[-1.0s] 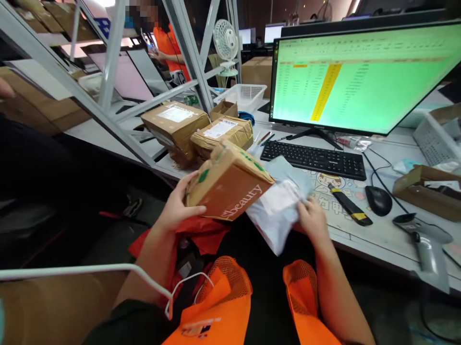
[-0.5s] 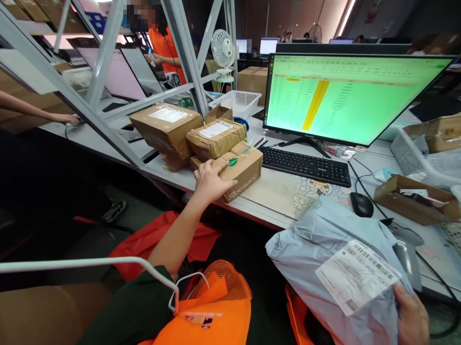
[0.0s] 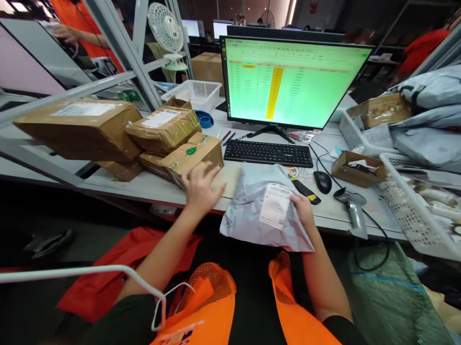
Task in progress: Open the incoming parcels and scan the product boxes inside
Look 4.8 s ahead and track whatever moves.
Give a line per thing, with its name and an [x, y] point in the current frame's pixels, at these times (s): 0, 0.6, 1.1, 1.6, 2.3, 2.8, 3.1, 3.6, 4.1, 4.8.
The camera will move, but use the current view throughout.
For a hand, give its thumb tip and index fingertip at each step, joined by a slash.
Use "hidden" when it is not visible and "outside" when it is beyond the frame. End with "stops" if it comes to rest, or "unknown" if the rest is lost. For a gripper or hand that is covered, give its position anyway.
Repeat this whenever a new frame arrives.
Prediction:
grey plastic mailer bag: hidden [267, 207] [270, 208] [270, 203] [257, 186] [250, 197] [247, 197] [252, 196] [245, 174] [255, 188]
grey barcode scanner: [354, 208] [354, 202] [353, 207] [349, 205] [339, 201] [360, 203] [362, 207] stops
black and yellow utility knife: [305, 192] [305, 192] [305, 192] [305, 192] [305, 192] [305, 192] [305, 192] [305, 192] [303, 187] [327, 187]
left hand: [220, 181]/[214, 168] [256, 198]/[248, 180] [241, 196]/[232, 182] [250, 188]/[243, 173] [242, 185]/[222, 166] [224, 185]/[219, 178] [225, 185]/[219, 176] [226, 187]/[223, 190] [250, 144]/[241, 147] [260, 169]/[253, 170]

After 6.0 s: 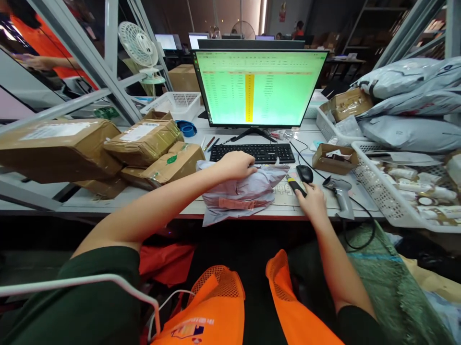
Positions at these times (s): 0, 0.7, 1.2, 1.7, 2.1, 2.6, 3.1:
grey plastic mailer bag: [241, 193] [232, 198] [235, 201] [234, 204] [233, 206] [247, 199] [240, 191]
black and yellow utility knife: [297, 188] [308, 194] stops
brown paper bag with black lettering: hidden [258, 191] [259, 184] [247, 188] [249, 189] [258, 179] [230, 160]
left hand: [255, 170]/[249, 170] [227, 163]/[225, 164] [250, 176]/[244, 175] [244, 184]/[239, 185] [247, 187]/[240, 187] [242, 181]/[236, 184] [220, 172]/[218, 163]
right hand: [298, 190]/[302, 183] [264, 207]/[266, 212] [259, 191]/[256, 193] [251, 185]/[251, 188] [251, 182]/[253, 187] [284, 181]/[281, 187] [262, 159]/[265, 170]

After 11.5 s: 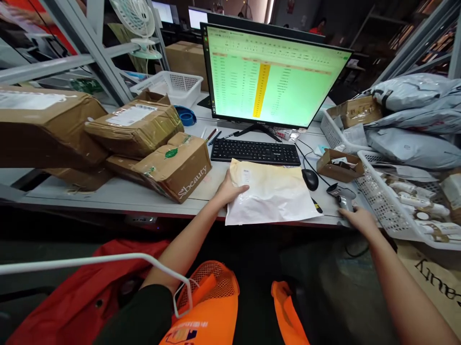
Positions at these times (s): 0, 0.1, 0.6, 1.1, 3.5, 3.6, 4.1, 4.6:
brown sbeauty cardboard box: [175, 167] [175, 167] [175, 167] [175, 167] [214, 183] [206, 183] [174, 182] [186, 187]
grey barcode scanner: [345, 198] [357, 205] [297, 203] [333, 195] [344, 198] [337, 202] [271, 215] [303, 211]
cream and white product pouch: [270, 194] [270, 194] [255, 183] [241, 195] hidden hidden hidden hidden
left hand: [248, 186]/[235, 170] [249, 187]/[244, 178] [247, 194]/[240, 185] [210, 194]/[208, 197] [175, 187]/[191, 183] unknown
right hand: [339, 209]/[347, 210] [345, 209]/[350, 207] [288, 223]/[289, 215] [335, 194]/[339, 197] [330, 200]/[338, 201] [319, 211]/[324, 209] [265, 235]/[258, 216] unknown

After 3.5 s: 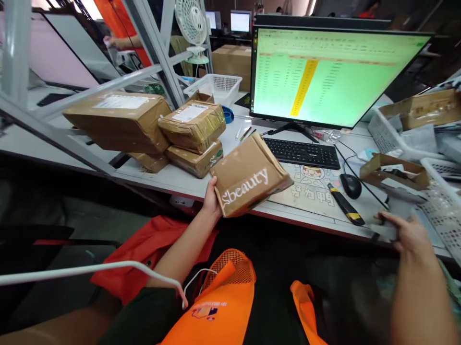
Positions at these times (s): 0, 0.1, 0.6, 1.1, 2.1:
brown sbeauty cardboard box: [249, 175] [242, 174] [215, 171] [225, 176] [246, 180]
grey barcode scanner: [396, 209] [388, 211] [309, 212] [344, 214] [396, 217]
black and yellow utility knife: [346, 205] [346, 205] [346, 205] [346, 205] [339, 193]
right hand: [376, 209]/[386, 212] [362, 218]/[368, 217] [301, 231]/[293, 211] unknown

